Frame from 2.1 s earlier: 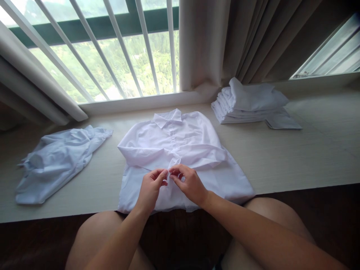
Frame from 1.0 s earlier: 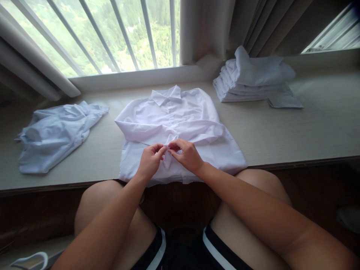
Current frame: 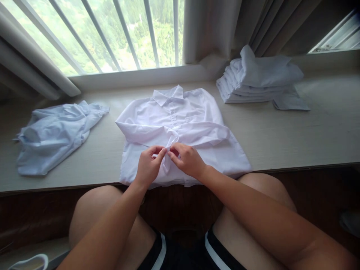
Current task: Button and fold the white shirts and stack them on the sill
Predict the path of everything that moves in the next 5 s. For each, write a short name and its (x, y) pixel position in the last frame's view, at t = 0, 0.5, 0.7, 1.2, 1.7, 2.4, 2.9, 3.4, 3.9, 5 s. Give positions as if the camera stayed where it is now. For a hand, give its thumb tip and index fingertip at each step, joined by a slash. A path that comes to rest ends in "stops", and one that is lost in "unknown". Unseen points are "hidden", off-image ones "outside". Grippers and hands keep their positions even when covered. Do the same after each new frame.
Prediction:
left hand: (168, 149)/(168, 152) (168, 145)/(168, 150) (168, 145)/(167, 149) (169, 150)/(168, 157) (169, 150)/(167, 157) (168, 148)/(167, 155) (169, 151)/(168, 158) stops
right hand: (169, 153)/(172, 155) (170, 149)/(173, 153) (170, 149)/(172, 152) (171, 152)/(172, 156) (173, 150)/(175, 155) (169, 148)/(171, 154) (171, 150)/(174, 158) (172, 158)/(171, 157) (170, 158)/(169, 155) (168, 150)/(170, 148)

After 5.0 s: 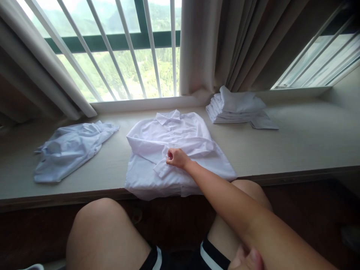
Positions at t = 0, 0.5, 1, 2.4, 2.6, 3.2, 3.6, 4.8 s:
right hand: (169, 160)/(170, 159) (169, 161)/(169, 160) (170, 162)/(170, 161) (167, 154)/(172, 160) (168, 156)/(172, 161) (171, 161)/(176, 166) (170, 154)/(175, 162) (261, 145)/(262, 142)

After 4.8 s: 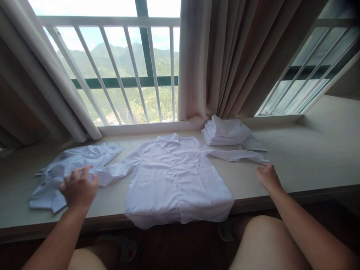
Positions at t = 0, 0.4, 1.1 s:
left hand: (103, 175)/(99, 169) (149, 197)/(147, 183) (145, 152)/(142, 146)
right hand: (253, 167)/(253, 163) (207, 192)/(204, 179) (184, 151)/(185, 144)

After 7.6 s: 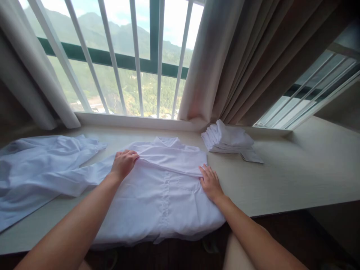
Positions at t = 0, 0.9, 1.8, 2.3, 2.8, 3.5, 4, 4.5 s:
white collared long-sleeve shirt: (166, 186) (172, 183) (177, 184) (176, 188) (177, 185) (173, 186) (179, 190) (195, 188)
left hand: (137, 158)/(139, 159) (155, 160)/(153, 151) (88, 177)/(87, 172) (62, 185)/(58, 192) (35, 167)/(53, 165) outside outside (218, 144)/(208, 131)
right hand: (201, 177)/(199, 167) (197, 162)/(202, 154) (201, 176)/(201, 165) (201, 196)/(198, 183) (197, 190)/(194, 180) unknown

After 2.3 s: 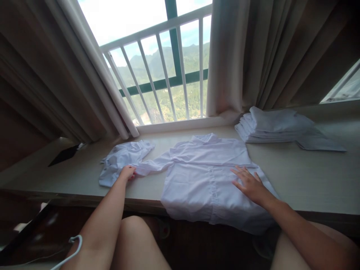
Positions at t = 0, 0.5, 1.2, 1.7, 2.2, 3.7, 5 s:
white collared long-sleeve shirt: (211, 175) (210, 172) (208, 174) (208, 170) (222, 167) (205, 171) (199, 171)
left hand: (138, 166)/(137, 170) (129, 154)/(134, 155) (97, 163)/(101, 159) (99, 126)/(109, 117) (242, 128)/(232, 119) (173, 161)/(171, 154) (169, 169)/(167, 162)

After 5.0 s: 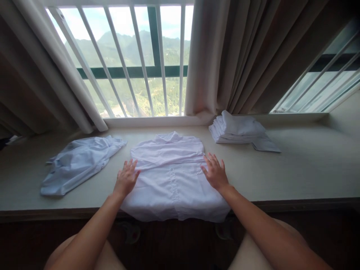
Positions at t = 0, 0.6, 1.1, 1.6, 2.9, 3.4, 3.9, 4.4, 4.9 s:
white collared long-sleeve shirt: (173, 173) (174, 175) (173, 177) (173, 180) (172, 196) (169, 171) (170, 172) (171, 175) (172, 175)
right hand: (203, 167)/(204, 159) (226, 222)/(222, 215) (222, 228)/(221, 223) (223, 222)/(221, 221) (288, 207)/(279, 202) (197, 129)/(197, 129) (216, 167)/(222, 172) (228, 183)/(230, 188) (182, 184)/(183, 170)

